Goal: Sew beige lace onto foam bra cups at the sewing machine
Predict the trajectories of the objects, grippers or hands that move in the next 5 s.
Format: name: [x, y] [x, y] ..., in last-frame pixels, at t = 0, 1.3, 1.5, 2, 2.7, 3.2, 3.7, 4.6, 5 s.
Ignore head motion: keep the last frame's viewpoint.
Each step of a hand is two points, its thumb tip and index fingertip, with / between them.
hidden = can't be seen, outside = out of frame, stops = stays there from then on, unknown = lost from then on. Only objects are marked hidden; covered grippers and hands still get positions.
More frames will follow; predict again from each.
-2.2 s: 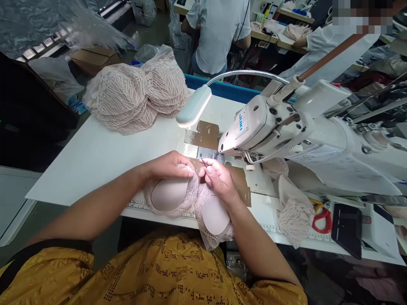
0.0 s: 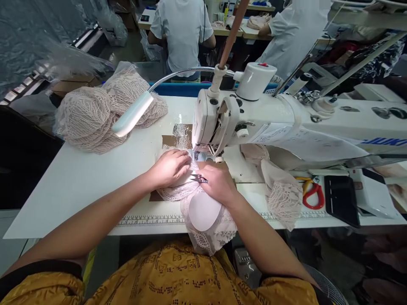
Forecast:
left hand: [190, 167]/[192, 161] [194, 172]/[195, 160] [194, 172]/[195, 159] [188, 169]/[193, 157] [188, 172]/[195, 165] [189, 172]/[195, 170] [190, 174]/[198, 169] [192, 174]/[197, 168] [192, 173]/[197, 165]
right hand: [200, 178]/[197, 179] [204, 177]/[195, 167] [203, 176]/[195, 166] [206, 177]/[197, 172] [205, 184]/[197, 181] [205, 182]/[200, 183] [210, 179]/[205, 177] [202, 183]/[196, 181] [202, 181]/[194, 176]

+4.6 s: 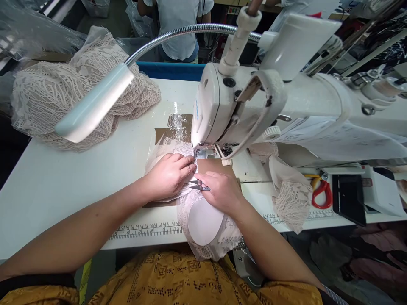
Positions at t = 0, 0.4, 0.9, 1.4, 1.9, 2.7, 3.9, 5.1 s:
joined pair of beige lace bra cups: [193, 199] [193, 199] [193, 196] [193, 194] [193, 193] [191, 194] [189, 214] [142, 199]
black thread snips: [200, 186] [200, 184] [201, 180] [200, 178] [199, 178] [204, 177] [201, 181] [157, 185]
left hand: [191, 175]/[196, 167] [191, 173]/[197, 164] [190, 173]/[196, 164] [189, 169]/[195, 160] [186, 166]/[195, 159] [175, 166]/[181, 159] [162, 181]/[158, 171] [81, 199]/[88, 197]
right hand: [203, 184]/[196, 181] [203, 182]/[194, 176] [203, 181]/[193, 171] [203, 179]/[194, 166] [203, 179]/[193, 165] [200, 178]/[193, 173] [189, 184]/[191, 187] [147, 187]/[150, 189]

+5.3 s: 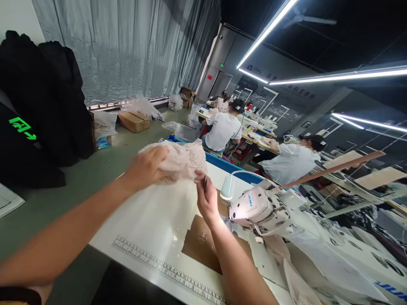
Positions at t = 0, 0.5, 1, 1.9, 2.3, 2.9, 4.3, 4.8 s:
black thread snips: [205, 184] [252, 242] [303, 304] outside [207, 279] [260, 283] hidden [280, 303]
single foam bra cup with beige lace: [276, 247] [276, 247] [276, 247] [276, 247] [276, 247] [276, 247] outside outside
single foam bra cup with beige lace: [297, 284] [297, 284] [297, 284] [186, 294] outside [136, 239] [140, 209] [140, 209]
left hand: [161, 165]/[166, 162] [175, 165]/[176, 146] [179, 220]/[183, 200] [211, 273]/[204, 250] outside [169, 218]/[170, 192] [168, 267]/[178, 234] outside
right hand: [198, 182]/[195, 178] [206, 201]/[199, 192] outside outside [211, 299]/[197, 278] [260, 287]/[253, 273] outside outside

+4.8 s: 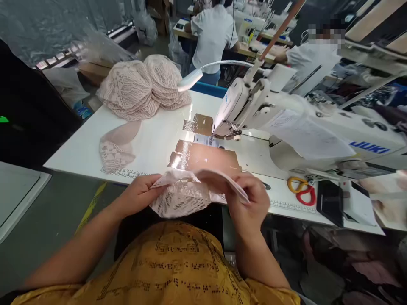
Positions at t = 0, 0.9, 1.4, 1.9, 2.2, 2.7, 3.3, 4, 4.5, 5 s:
single foam bra cup with beige lace: [194, 188] [189, 204] [195, 173] [195, 178] [181, 185] [185, 176] [187, 170] [191, 170] [195, 171] [179, 128]
left hand: [168, 190]/[169, 196] [182, 190]/[172, 204] [169, 178]/[190, 179] [179, 212]/[179, 215] [172, 201]/[180, 172] [183, 184]/[187, 177] [188, 168]/[187, 170] [191, 167]/[189, 172] [198, 170]/[196, 174] [179, 123]/[174, 130]
right hand: [220, 186]/[226, 191] [203, 190]/[193, 187] [205, 183]/[199, 187] [215, 172]/[213, 179] [187, 192]/[189, 191] [189, 177]/[191, 181] [189, 174]/[190, 174] [197, 164]/[197, 165] [199, 168]/[201, 174] [226, 156]/[223, 158]

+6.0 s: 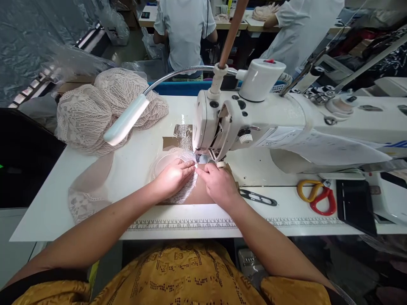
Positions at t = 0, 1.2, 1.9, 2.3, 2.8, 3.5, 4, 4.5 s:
single foam bra cup with beige lace: [177, 175] [174, 163] [131, 198] [131, 198] [131, 198] [131, 198] [131, 198] [91, 202]
single foam bra cup with beige lace: [89, 188] [89, 188] [76, 211] [144, 244] [167, 242] [190, 238] [219, 223] [200, 234]
left hand: [194, 174]/[198, 170] [191, 165]/[193, 154] [61, 203]/[69, 199] [122, 242]/[132, 228] [155, 240]/[164, 233] [175, 242]/[174, 221] [158, 286]/[144, 280] [131, 221]/[128, 195]
right hand: [208, 174]/[197, 171] [206, 172]/[196, 166] [198, 181]/[194, 172] [153, 236]/[151, 211] [169, 223]/[176, 217] [192, 225]/[194, 209] [231, 209]/[235, 195] unknown

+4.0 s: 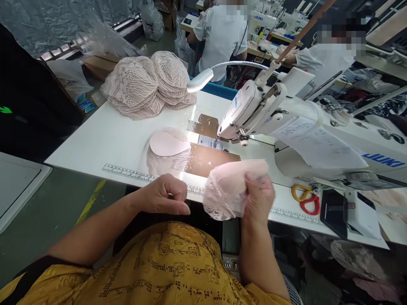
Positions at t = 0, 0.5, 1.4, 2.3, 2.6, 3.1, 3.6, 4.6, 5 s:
single foam bra cup with beige lace: [169, 151] [138, 141] stops
single foam bra cup with beige lace: [232, 188] [218, 191] [185, 196] [191, 192] [191, 185] [209, 182] [192, 194] [195, 188] [181, 145]
left hand: [191, 206]/[174, 206] [158, 171]/[157, 152] [176, 204]/[198, 174] [175, 190]/[178, 189] [181, 187]/[191, 179] [174, 205]/[161, 209] [190, 199]/[187, 196] [200, 173]/[197, 180] [173, 128]/[168, 135]

